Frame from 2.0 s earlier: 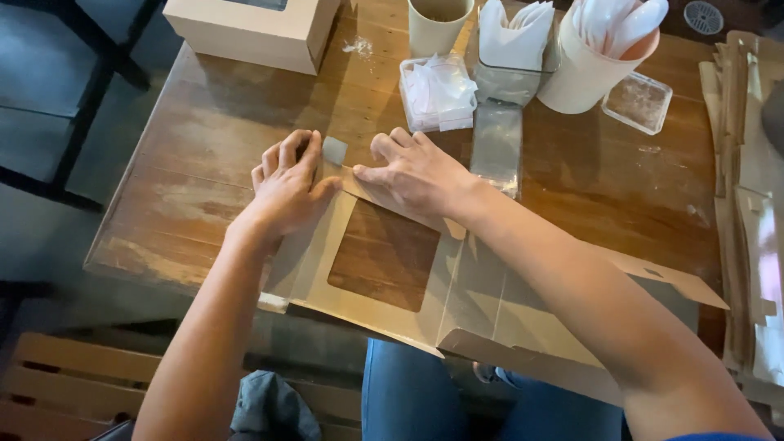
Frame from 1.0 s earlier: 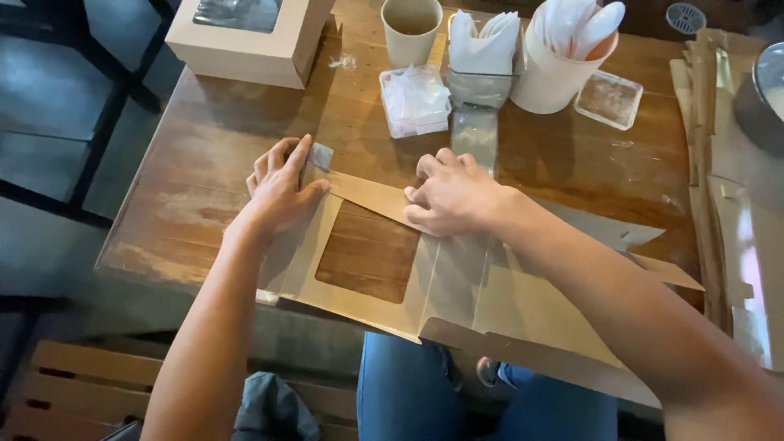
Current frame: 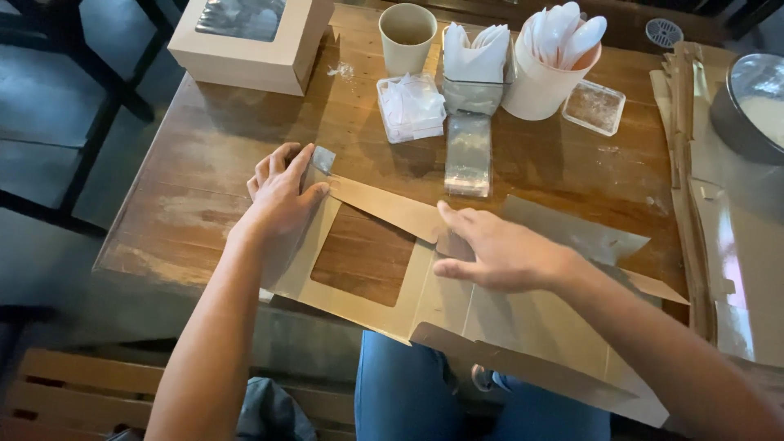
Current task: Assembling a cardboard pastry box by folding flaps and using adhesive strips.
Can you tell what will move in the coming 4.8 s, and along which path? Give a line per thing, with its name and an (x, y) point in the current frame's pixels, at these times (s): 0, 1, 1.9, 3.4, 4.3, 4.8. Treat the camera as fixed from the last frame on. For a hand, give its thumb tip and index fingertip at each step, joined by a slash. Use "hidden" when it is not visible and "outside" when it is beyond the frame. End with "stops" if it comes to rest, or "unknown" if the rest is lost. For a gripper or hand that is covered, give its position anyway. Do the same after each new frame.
cardboard pastry box blank with window: (463, 294) (459, 302) (454, 299) (505, 308) (499, 305) (495, 293)
left hand: (326, 187)/(312, 147) (324, 193)/(315, 177) (315, 195)/(309, 189) (598, 405)/(602, 420) (623, 401)/(609, 396) (605, 359)/(610, 346)
right hand: (436, 265)/(443, 207) (343, 242)/(343, 189) (327, 223)/(318, 174) outside/(650, 414) (654, 408)/(639, 385) (676, 376)/(659, 365)

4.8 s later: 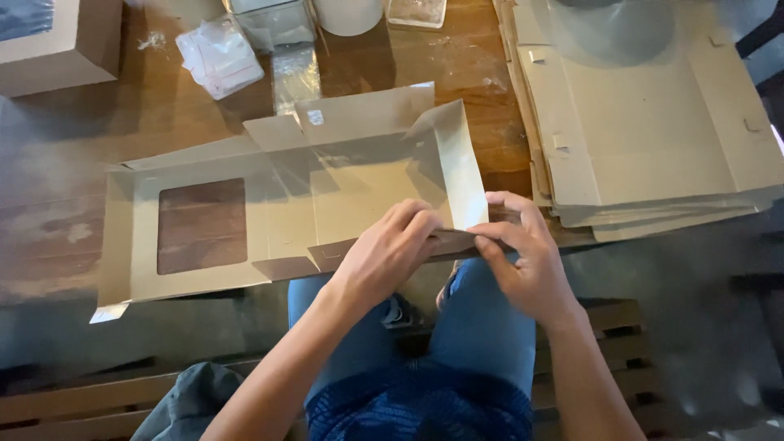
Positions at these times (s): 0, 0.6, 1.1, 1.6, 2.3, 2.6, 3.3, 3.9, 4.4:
cardboard pastry box blank with window: (301, 211) (301, 212) (309, 219) (326, 225) (335, 219) (335, 217) (332, 219) (332, 231) (331, 213)
left hand: (436, 243)/(433, 229) (443, 231)/(428, 234) (464, 237)/(451, 243) (489, 225)/(481, 236) (491, 213)/(485, 222) (490, 214)/(487, 220) (493, 215)/(494, 221) (496, 224)/(494, 225) (470, 187)/(469, 198)
right hand: (479, 237)/(470, 232) (456, 230)/(462, 216) (472, 243)/(461, 259) (494, 248)/(484, 256) (500, 237)/(496, 249) (500, 233)/(498, 246) (509, 228)/(499, 242) (507, 224)/(504, 235) (497, 215)/(502, 229)

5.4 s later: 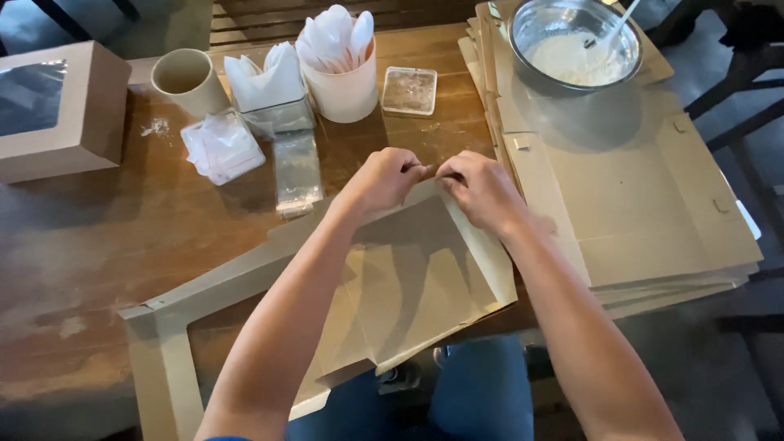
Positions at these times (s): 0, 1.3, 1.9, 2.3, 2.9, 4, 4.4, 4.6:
left hand: (423, 172)/(422, 179) (426, 185)/(425, 196) (423, 185)/(424, 195) (419, 182)/(423, 195) (427, 181)/(422, 198) (434, 187)/(429, 183) (431, 192)/(429, 184) (432, 198)/(431, 185)
right hand: (445, 182)/(438, 178) (452, 195)/(443, 198) (449, 189)/(440, 195) (452, 189)/(442, 193) (445, 193)/(440, 192) (447, 187)/(453, 197) (444, 189)/(449, 200) (443, 192)/(448, 203)

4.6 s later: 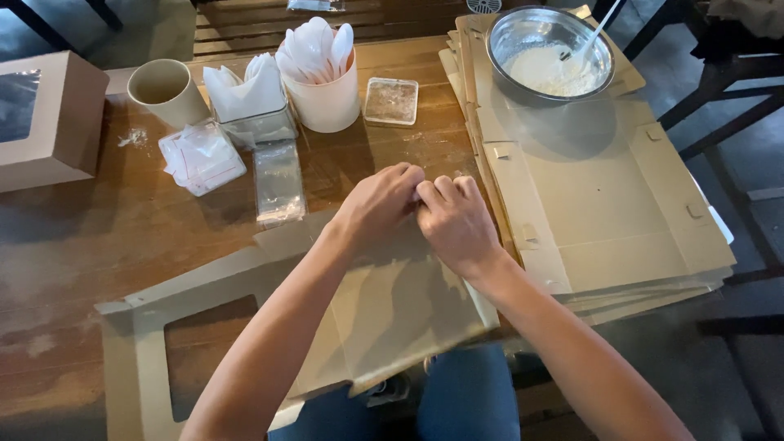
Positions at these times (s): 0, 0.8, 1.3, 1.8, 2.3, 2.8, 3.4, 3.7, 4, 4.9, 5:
cardboard pastry box blank with window: (315, 321) (321, 318) (328, 318) (328, 313) (331, 315) (330, 322) stops
left hand: (414, 208)/(413, 195) (429, 198)/(424, 187) (426, 196)/(428, 190) (431, 194)/(433, 186) (428, 200)/(433, 202) (435, 199)/(436, 200) (432, 196)/(433, 207) (436, 201)/(431, 208) (434, 199)/(432, 211) (445, 208)/(440, 207) (443, 208)/(440, 207)
right hand: (424, 202)/(429, 213) (438, 215)/(427, 216) (433, 195)/(432, 202) (435, 204)/(434, 205) (436, 224)/(433, 216) (428, 229)/(422, 226) (438, 209)/(437, 209) stops

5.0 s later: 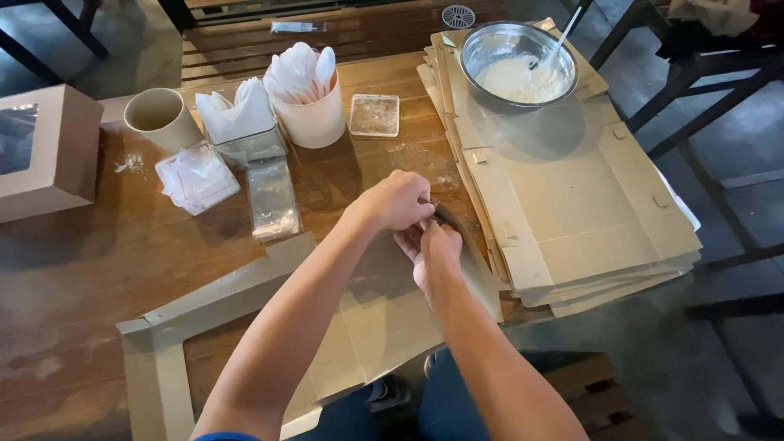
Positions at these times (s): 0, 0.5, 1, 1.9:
left hand: (428, 210)/(425, 209) (419, 214)/(418, 210) (376, 214)/(365, 186) (337, 399)/(333, 400)
right hand: (423, 214)/(423, 214) (422, 233)/(423, 218) (469, 282)/(462, 271) (448, 361)/(434, 370)

